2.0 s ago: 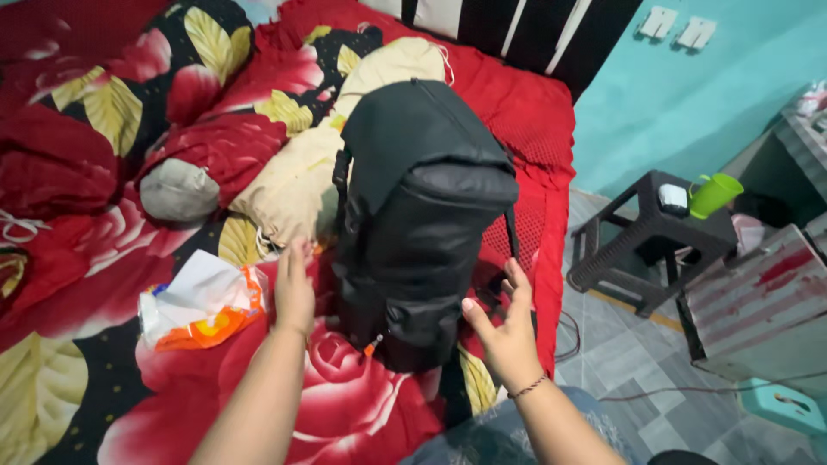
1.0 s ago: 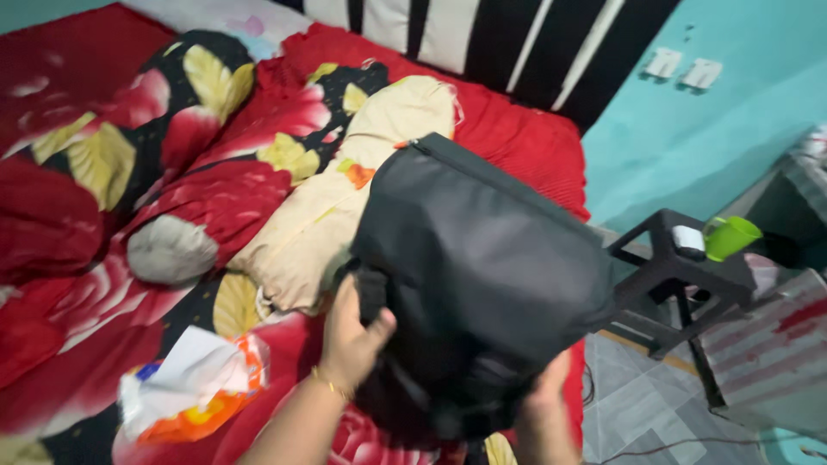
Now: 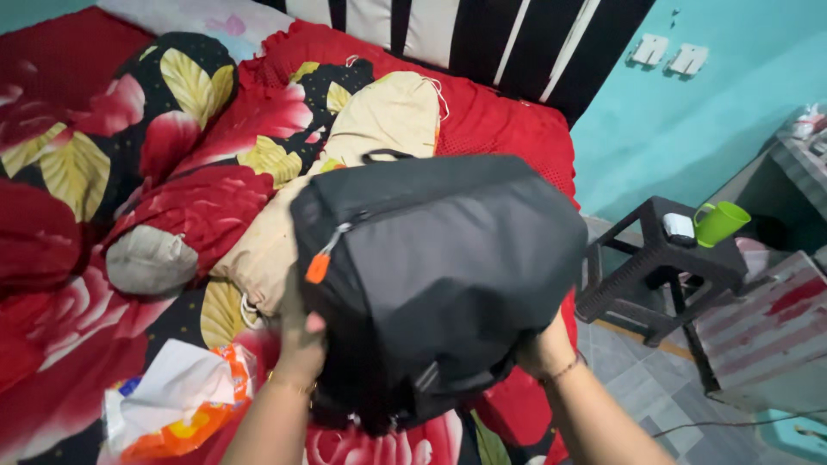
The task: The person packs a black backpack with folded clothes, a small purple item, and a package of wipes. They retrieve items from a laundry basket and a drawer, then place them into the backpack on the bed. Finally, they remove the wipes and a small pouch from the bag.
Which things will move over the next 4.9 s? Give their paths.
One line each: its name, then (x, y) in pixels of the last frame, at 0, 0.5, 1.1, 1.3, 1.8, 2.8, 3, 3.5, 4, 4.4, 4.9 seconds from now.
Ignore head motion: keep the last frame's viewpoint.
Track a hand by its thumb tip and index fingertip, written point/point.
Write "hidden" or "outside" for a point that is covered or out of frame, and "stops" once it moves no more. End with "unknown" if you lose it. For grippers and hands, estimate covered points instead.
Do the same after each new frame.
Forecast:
black backpack: (426, 284) (285, 254) (345, 272) (345, 279) (258, 273) (259, 253) (259, 253) hidden hidden hidden hidden
left hand: (318, 314)/(305, 251) (150, 243)/(166, 234) (213, 256)/(226, 237) (258, 348)/(223, 295) (169, 324)/(172, 334) (500, 373)/(477, 307) (617, 345)/(606, 297) outside unknown
right hand: (542, 278)/(504, 270) (409, 217)/(366, 231) (467, 254)/(436, 256) (472, 263)/(433, 264) (339, 261)/(357, 220) (569, 377)/(575, 329) (722, 415)/(715, 369) outside unknown

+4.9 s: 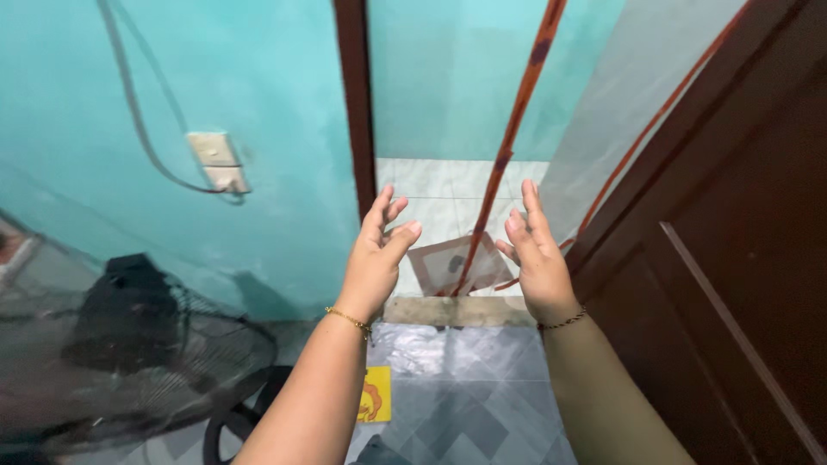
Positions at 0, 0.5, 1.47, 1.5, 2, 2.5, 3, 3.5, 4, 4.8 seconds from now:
mesh door curtain with brown trim: (507, 149) (507, 149) (462, 58) (458, 54) (280, 80) (419, 270) stops
white cloth: hidden hidden (251, 167) (251, 167) (251, 167) (251, 167) (251, 167) (251, 167) (240, 181) (284, 179)
dark plum garment: hidden hidden (302, 175) (302, 175) (302, 175) (302, 175) (302, 175) (302, 175) (302, 175) (255, 212)
left hand: (414, 228)/(388, 188) (464, 134)/(462, 116) (456, 7)/(439, 11) outside/(427, 6) outside (323, 135)/(306, 157) (361, 179)/(353, 199) (348, 181)/(345, 201) (340, 205)/(338, 222) (299, 201)/(297, 212)
right hand: (516, 219)/(529, 183) (529, 135)/(541, 121) (529, 43)/(562, 13) (528, 39)/(565, 4) (426, 40)/(423, 5) (350, 92)/(326, 80) (343, 173)/(325, 179) (304, 187)/(264, 195) (263, 202)/(255, 211) (244, 198)/(227, 196)

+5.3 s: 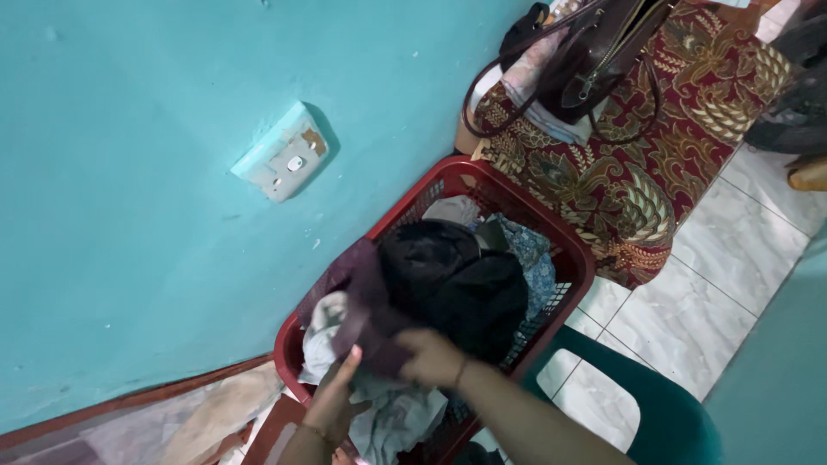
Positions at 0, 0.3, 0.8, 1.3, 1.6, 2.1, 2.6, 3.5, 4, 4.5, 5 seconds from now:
white cloth: (323, 338) (301, 346) (306, 346) (298, 357) (287, 357) (284, 355) (298, 349) hidden hidden hidden (342, 349)
dark plum garment: (362, 310) (360, 362) (359, 359) (322, 330) (309, 345) (307, 346) (319, 322) (423, 307) stops
black garment: (452, 284) (443, 284) (418, 300) (399, 345) (391, 373) (384, 367) (392, 355) (445, 391) stops
grey-green lace bra: (452, 212) (452, 212) (452, 212) (452, 212) (452, 212) (452, 212) (443, 204) hidden hidden hidden outside
left hand: (355, 350)/(351, 350) (343, 391)/(331, 377) (357, 385)/(345, 371) (338, 399)/(316, 393) (314, 413)/(290, 382) (314, 408)/(281, 380) (340, 379)/(327, 379) (388, 397)/(359, 381) (270, 415)/(245, 403) outside/(219, 454) outside
right hand: (402, 376)/(385, 353) (410, 318)/(416, 300) (403, 324)/(412, 317) (397, 349)/(399, 341) (438, 318)/(464, 270) (424, 305)/(422, 304) (464, 228)/(467, 217) (422, 269)/(424, 237) (328, 452)/(306, 377) (270, 462)/(233, 431) (360, 419)/(361, 343)

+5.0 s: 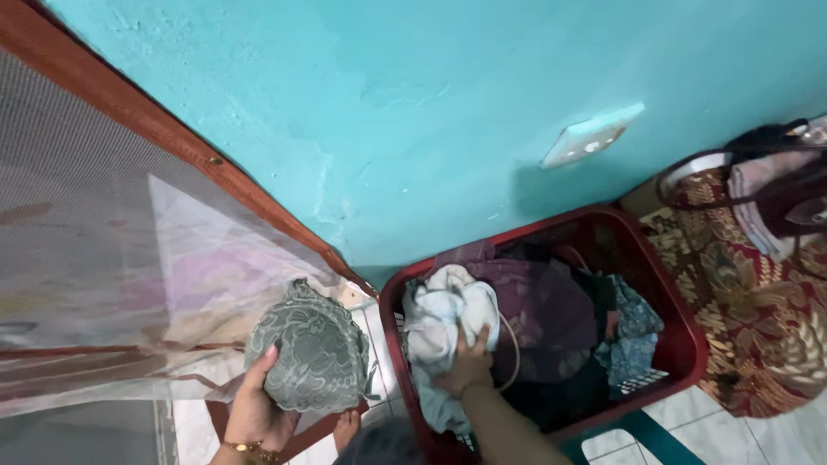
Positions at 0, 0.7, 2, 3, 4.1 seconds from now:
white cloth: (452, 313) (590, 303) (623, 241) outside hidden
dark plum garment: (536, 310) (536, 310) (515, 289) outside hidden
grey-green lace bra: (310, 351) (317, 359) (364, 352) outside hidden
small purple sock: hidden (494, 363) (607, 278) outside hidden
left hand: (272, 349)/(294, 336) (282, 355)/(300, 340) (335, 344)/(349, 331) outside unknown
right hand: (433, 380)/(461, 318) (682, 292)/(717, 299) (655, 284)/(670, 269) outside outside

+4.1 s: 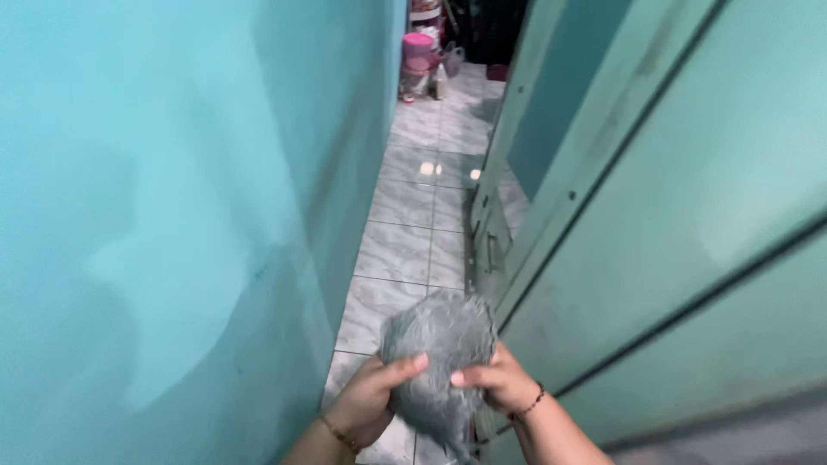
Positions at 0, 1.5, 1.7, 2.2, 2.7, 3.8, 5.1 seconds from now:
grey-green lace bra: (439, 362) (424, 228) (422, 238) (415, 235) (404, 234) (424, 225) (406, 236)
wardrobe drawer: (491, 252) (490, 228) (490, 242) (472, 232) (474, 193) stops
folded grey briefs with white waistband: hidden hidden hidden (475, 243) (470, 245) (453, 217) (396, 237)
left hand: (419, 357)/(438, 345) (425, 219)/(420, 234) (421, 231)/(417, 245) (414, 228)/(410, 241) (403, 225)/(394, 236) (428, 216)/(438, 231) (391, 207)/(392, 221)
right hand: (459, 377)/(443, 343) (472, 263)/(487, 266) (476, 269)/(493, 280) (431, 267)/(445, 276) (472, 228)/(476, 231) (461, 179)/(461, 171) (456, 249)/(456, 247)

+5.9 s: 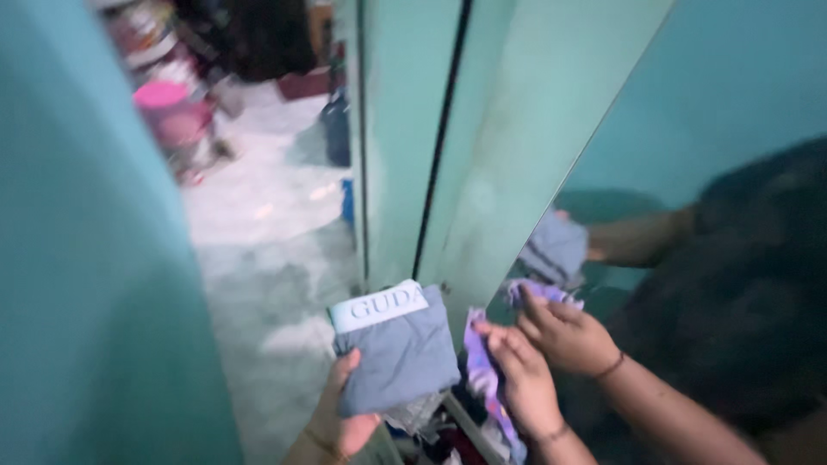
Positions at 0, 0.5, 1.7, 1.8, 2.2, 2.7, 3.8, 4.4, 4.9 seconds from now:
grey-green lace bra: (416, 413) (441, 364) hidden hidden hidden hidden hidden hidden hidden
folded grey briefs with white waistband: (394, 349) (443, 308) (493, 392) (516, 423) outside outside hidden hidden hidden
small purple sock: (488, 381) (499, 378) (582, 439) outside outside hidden hidden hidden hidden
left hand: (355, 353)/(392, 338) (408, 290)/(438, 294) (465, 367)/(492, 364) (499, 412)/(530, 408) outside unknown
right hand: (495, 345)/(480, 337) (529, 371)/(504, 352) (595, 452)/(600, 426) outside outside unknown

